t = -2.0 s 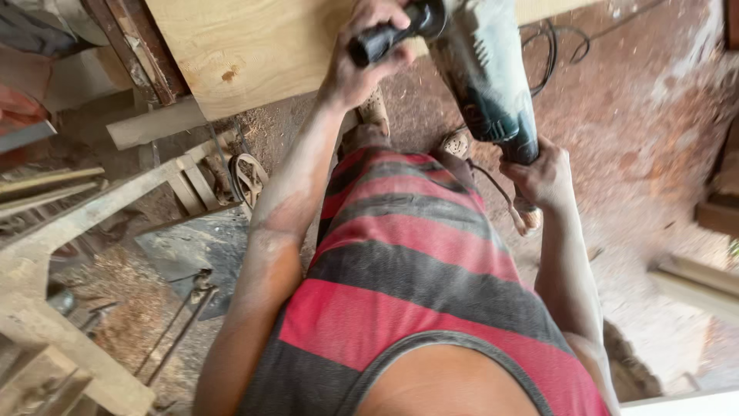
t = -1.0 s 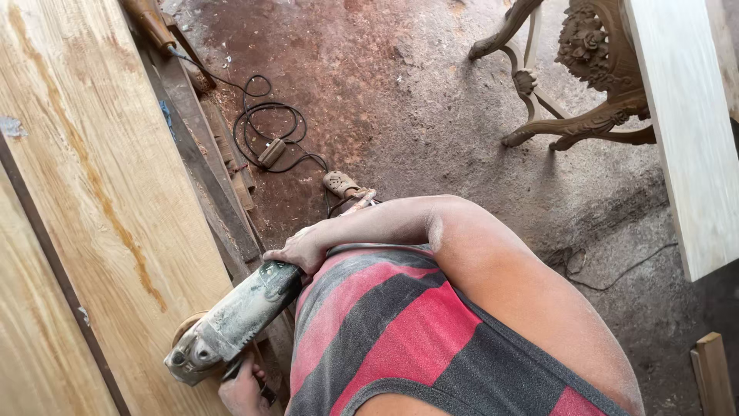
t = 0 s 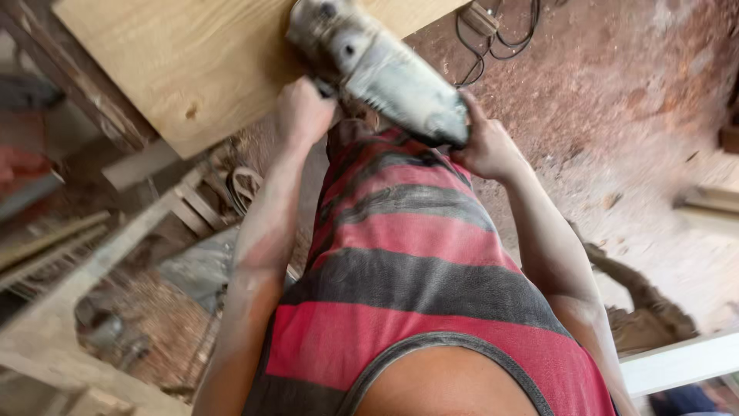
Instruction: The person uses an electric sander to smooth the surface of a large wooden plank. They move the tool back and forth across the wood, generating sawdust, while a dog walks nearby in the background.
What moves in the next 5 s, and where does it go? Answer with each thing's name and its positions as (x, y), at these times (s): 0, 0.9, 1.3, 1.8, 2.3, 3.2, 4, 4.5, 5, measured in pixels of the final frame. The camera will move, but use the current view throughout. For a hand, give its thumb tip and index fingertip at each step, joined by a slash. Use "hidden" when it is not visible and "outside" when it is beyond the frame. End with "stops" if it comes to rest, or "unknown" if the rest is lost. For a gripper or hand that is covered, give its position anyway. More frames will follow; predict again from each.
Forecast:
dusty grey electric disc sander: (387, 75) (441, 12) outside (344, 92) (276, 91) (283, 58) (284, 104) (287, 84) (309, 103)
left hand: (329, 94)/(318, 95) (346, 53)/(341, 57) outside/(438, 4) (288, 126)/(289, 132) (241, 137)/(241, 138) (228, 93)/(237, 96) (246, 139)/(237, 140) (237, 122)/(229, 118) (258, 134)/(254, 136)
right hand: (453, 151)/(467, 87) (504, 56)/outside (575, 60)/(579, 50) (408, 133)/(404, 104) (331, 120)/(330, 71) (342, 103)/(360, 61) (337, 135)/(344, 103) (341, 121)/(364, 85) (350, 126)/(373, 86)

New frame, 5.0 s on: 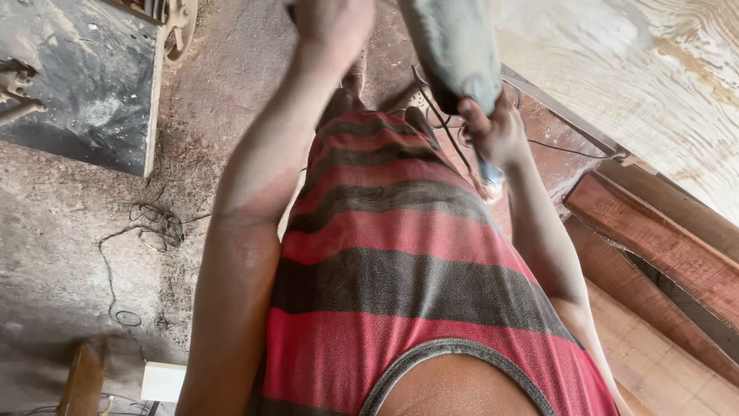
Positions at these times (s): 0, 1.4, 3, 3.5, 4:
dusty grey electric disc sander: (453, 40) (513, 133) (601, 192) (529, 132) (611, 162)
left hand: outside (461, 71)/(458, 67) unknown
right hand: (465, 101)/(489, 89) (503, 196)/(529, 176) (566, 237)/(560, 234) (522, 186)/(550, 166) (582, 216)/(574, 219)

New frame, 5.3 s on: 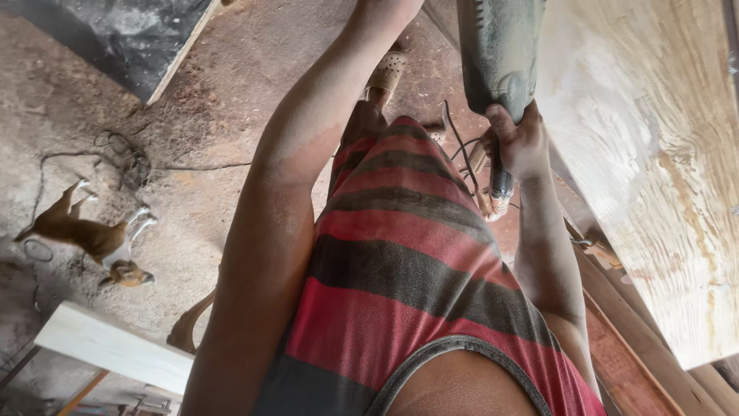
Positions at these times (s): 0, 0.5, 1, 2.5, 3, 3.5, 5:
dusty grey electric disc sander: (501, 44) (497, 42) (553, 97) (488, 45) (496, 50) (541, 118) (525, 160)
right hand: (496, 107)/(507, 104) (489, 108)/(507, 105) (531, 168)/(539, 163) (471, 117)/(497, 105) (467, 125)/(473, 131) (510, 182)/(517, 180) (493, 216)/(497, 218)

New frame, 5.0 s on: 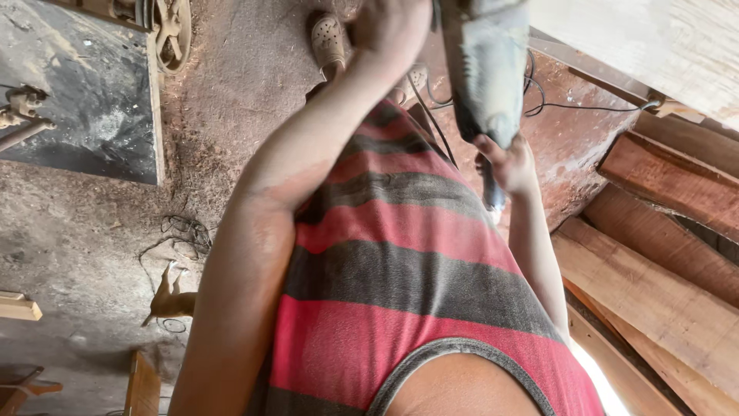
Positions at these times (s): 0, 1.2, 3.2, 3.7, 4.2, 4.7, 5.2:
dusty grey electric disc sander: (487, 58) (487, 46) outside outside outside outside outside
large pale wooden plank: (641, 46) (641, 46) (641, 46) (641, 46) (641, 46) (641, 46) outside
left hand: outside/(399, 3) outside unknown
right hand: (478, 137)/(491, 136) (493, 109)/(522, 89) outside outside outside (597, 49)/(587, 54) (552, 72)/(560, 53)

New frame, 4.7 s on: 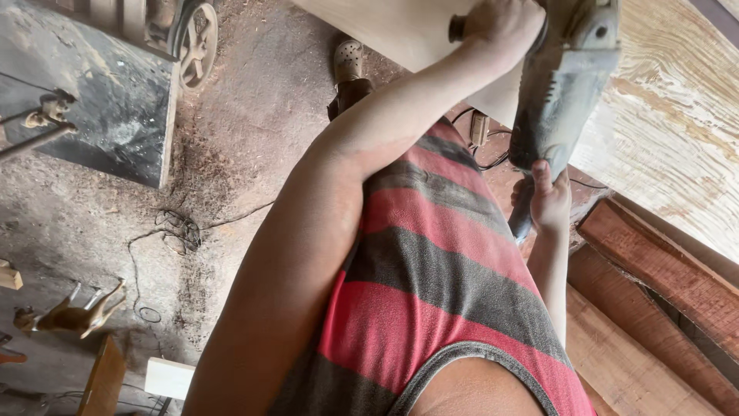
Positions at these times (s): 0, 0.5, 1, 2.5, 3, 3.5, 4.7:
dusty grey electric disc sander: (562, 90) (517, 93) (449, 47) outside outside outside (587, 128)
large pale wooden plank: (647, 116) (607, 89) (562, 59) (558, 97) stops
right hand: (540, 160)/(540, 156) (506, 168)/(521, 149) (457, 128)/(475, 92) (492, 76)/(501, 76) (457, 68)/(472, 69) (424, 16)/(463, 6) (559, 181)/(539, 183)

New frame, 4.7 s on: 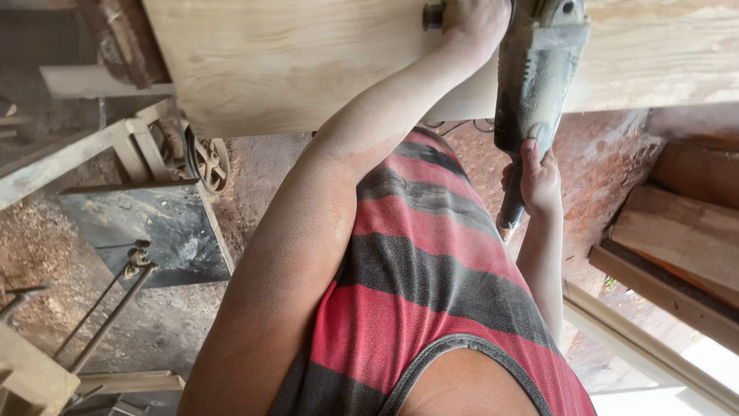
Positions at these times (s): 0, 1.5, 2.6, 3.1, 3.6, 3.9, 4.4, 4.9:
dusty grey electric disc sander: (537, 75) (595, 66) (678, 78) (663, 78) (709, 94) (593, 77) (618, 89) (491, 109)
right hand: (532, 138)/(522, 144) (603, 121)/(606, 111) (675, 127)/(678, 121) (662, 139)/(678, 125) (687, 151)/(687, 150) (614, 156)/(642, 130) (613, 161)/(621, 155) (498, 178)/(516, 154)

